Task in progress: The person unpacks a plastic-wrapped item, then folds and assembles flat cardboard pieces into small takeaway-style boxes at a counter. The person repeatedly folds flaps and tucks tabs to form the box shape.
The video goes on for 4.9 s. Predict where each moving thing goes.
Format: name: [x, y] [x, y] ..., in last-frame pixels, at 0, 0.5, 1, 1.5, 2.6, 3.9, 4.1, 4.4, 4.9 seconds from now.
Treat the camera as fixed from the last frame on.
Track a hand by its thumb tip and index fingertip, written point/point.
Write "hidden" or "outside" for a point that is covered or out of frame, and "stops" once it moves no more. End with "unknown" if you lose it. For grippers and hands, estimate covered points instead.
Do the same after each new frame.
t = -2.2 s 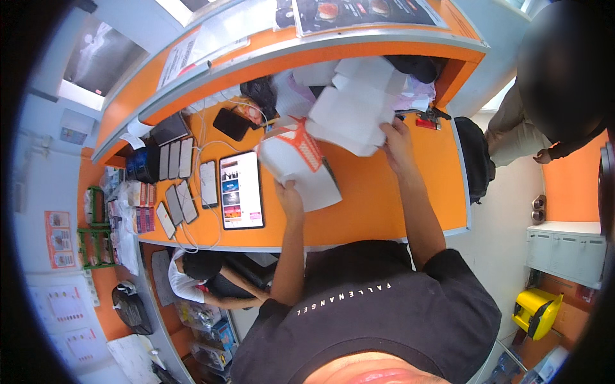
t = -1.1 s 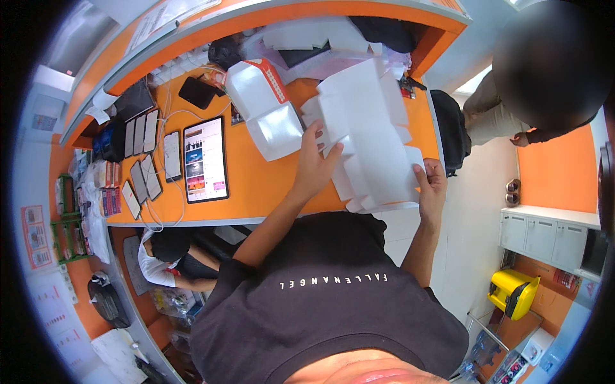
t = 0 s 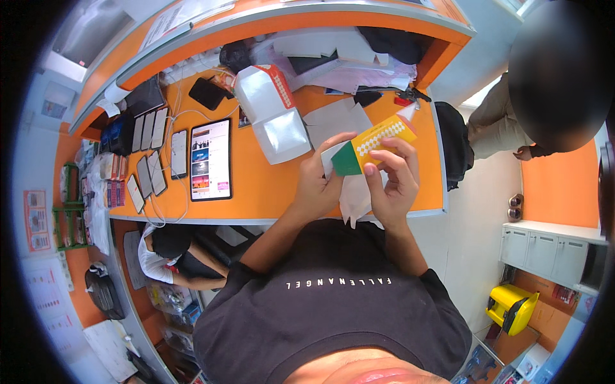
printed cardboard box blank: [367, 158] [389, 163] [383, 172] [366, 159] [364, 158] [353, 158] [341, 159] stops
left hand: [347, 160]/[352, 133] [363, 171]/[363, 148] [356, 176]/[356, 168] [340, 168]/[340, 161] [339, 176]/[343, 163] [331, 179]/[302, 147] [361, 170]/[340, 131] [348, 166]/[345, 143] [350, 170]/[351, 143]
right hand: [364, 167]/[374, 155] [379, 174]/[413, 164] [359, 190]/[370, 179] [347, 181]/[355, 164] [350, 180]/[357, 161] [381, 164]/[390, 158] [370, 169]/[373, 158] [371, 166]/[368, 157] [366, 167]/[363, 161]

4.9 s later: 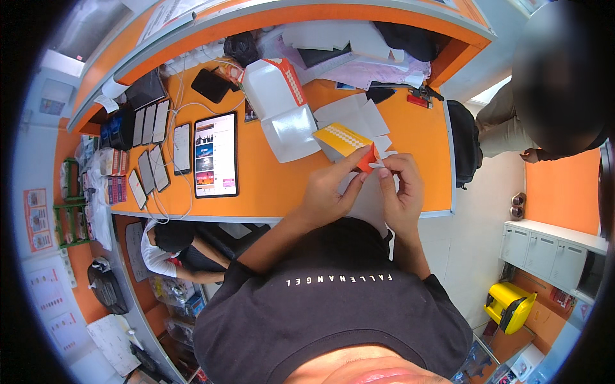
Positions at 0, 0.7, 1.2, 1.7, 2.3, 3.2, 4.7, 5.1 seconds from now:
printed cardboard box blank: [356, 165] [355, 163] [354, 162] [376, 175] [385, 146] [395, 183] [370, 191] [348, 178]
left hand: [363, 174]/[366, 146] [363, 181]/[369, 154] [362, 174]/[360, 148] [337, 183]/[328, 155] [348, 177]/[356, 149] [348, 162]/[349, 151] [339, 175]/[325, 155] [315, 167]/[331, 152]
right hand: [380, 171]/[378, 165] [375, 179]/[376, 172] [367, 179]/[365, 169] [419, 194]/[419, 184] [382, 169]/[397, 164] [372, 183]/[373, 165] [368, 196]/[385, 176] [406, 172]/[411, 159]

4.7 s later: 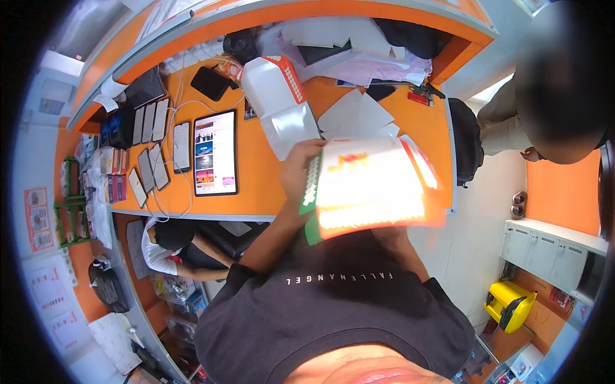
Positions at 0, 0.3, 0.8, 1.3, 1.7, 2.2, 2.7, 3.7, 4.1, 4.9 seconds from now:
printed cardboard box blank: [370, 187] [348, 174] [340, 154] [322, 168] [314, 177] [317, 174] [317, 183] [374, 162] [343, 165] [367, 186]
left hand: [339, 170]/[325, 151] [315, 163]/[331, 147] [367, 148]/[362, 134] [354, 160]/[351, 148] [346, 183]/[345, 164] [359, 178]/[360, 157] [355, 185]/[356, 165] [344, 194]/[338, 178] [315, 138]/[320, 125] [346, 160]/[360, 145]
right hand: [368, 192]/[385, 172] [407, 168]/[412, 155] [395, 179]/[388, 168] [385, 173]/[386, 163] [375, 168]/[382, 150] [372, 168]/[374, 163] [374, 175]/[375, 170] [392, 161]/[395, 153] [393, 166]/[392, 158] [402, 146]/[385, 165]

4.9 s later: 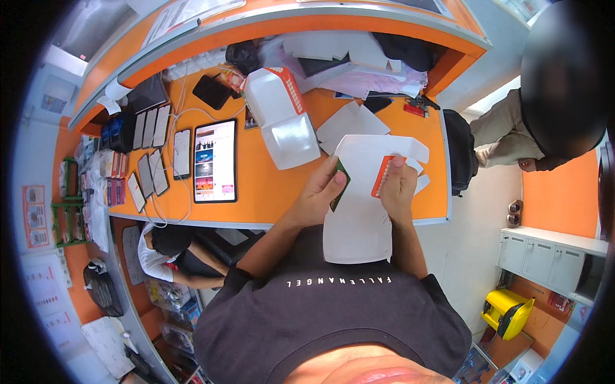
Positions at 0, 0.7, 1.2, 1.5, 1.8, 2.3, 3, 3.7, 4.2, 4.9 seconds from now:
printed cardboard box blank: [363, 197] [356, 193] [346, 203] [343, 207] [339, 193] [353, 190] [347, 191] [355, 184] [354, 188] [355, 193]
left hand: [343, 172]/[356, 158] [343, 177]/[355, 148] [337, 190]/[353, 161] [350, 193]/[357, 175] [340, 161]/[339, 153] [333, 170]/[333, 162] [333, 175]/[332, 165] [347, 177]/[347, 167] [342, 162]/[347, 157] [320, 153]/[333, 164]
right hand: [397, 158]/[381, 177] [390, 178]/[387, 144] [356, 170]/[366, 164] [364, 188]/[371, 182] [357, 157]/[371, 148] [353, 167]/[359, 158] [345, 177]/[344, 169] [352, 173]/[347, 157] [344, 174]/[349, 164] [377, 153]/[387, 141]

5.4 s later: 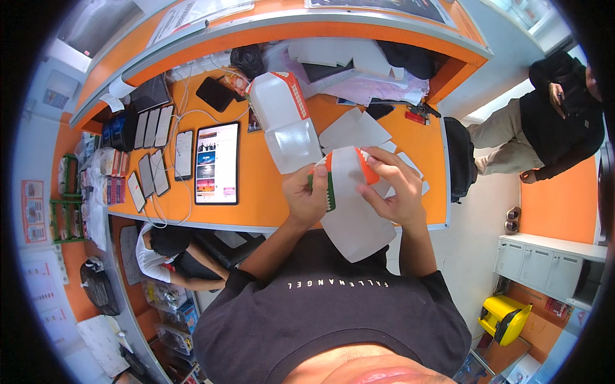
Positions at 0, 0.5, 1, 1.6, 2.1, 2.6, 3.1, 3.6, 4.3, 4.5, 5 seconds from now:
printed cardboard box blank: [355, 202] [353, 205] [356, 203] [355, 200] [342, 190] [341, 194] [339, 192] [340, 186] [346, 212] stops
left hand: [321, 166]/[330, 178] [331, 172]/[339, 178] [329, 159]/[330, 159] [363, 175]/[349, 162] [348, 175]/[350, 164] [347, 178]/[352, 167] [343, 178]/[347, 165] [346, 183]/[351, 166] [318, 174]/[327, 173] [323, 176]/[330, 181] [326, 183]/[335, 182]
right hand: [366, 172]/[370, 165] [367, 172]/[368, 170] [368, 169]/[367, 162] [366, 182]/[370, 166] [364, 186]/[364, 176] [361, 183]/[360, 174] [350, 181]/[348, 174] [353, 179]/[354, 168] [363, 187]/[370, 180] [358, 190]/[361, 181] [364, 181]/[363, 183]

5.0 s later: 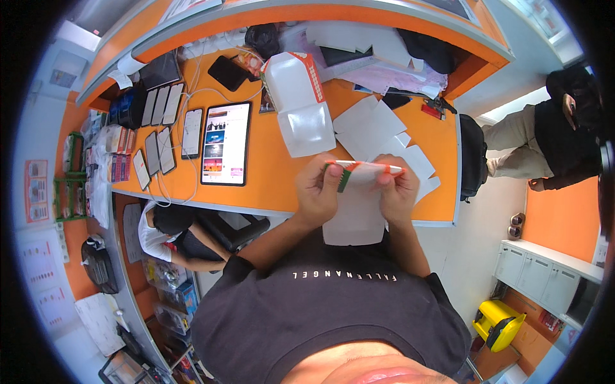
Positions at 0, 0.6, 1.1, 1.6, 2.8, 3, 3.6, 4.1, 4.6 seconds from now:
printed cardboard box blank: [357, 200] [309, 102] [314, 112] [331, 117] [340, 122] [339, 124] [326, 151] [324, 154] [315, 161]
left hand: [339, 170]/[348, 169] [286, 81]/[271, 74] [292, 102]/[296, 97] [311, 90]/[318, 94] [308, 85]/[311, 89] [311, 87]/[316, 94] [302, 147]/[284, 147] [296, 158]/[291, 152] [289, 157]/[285, 149]
right hand: [378, 171]/[376, 173] [320, 60]/[321, 67] [318, 82]/[327, 82] [332, 88]/[343, 86] [340, 80]/[338, 81] [341, 85]/[339, 87] [330, 111]/[343, 98] [346, 154]/[349, 139] [335, 152]/[340, 140]

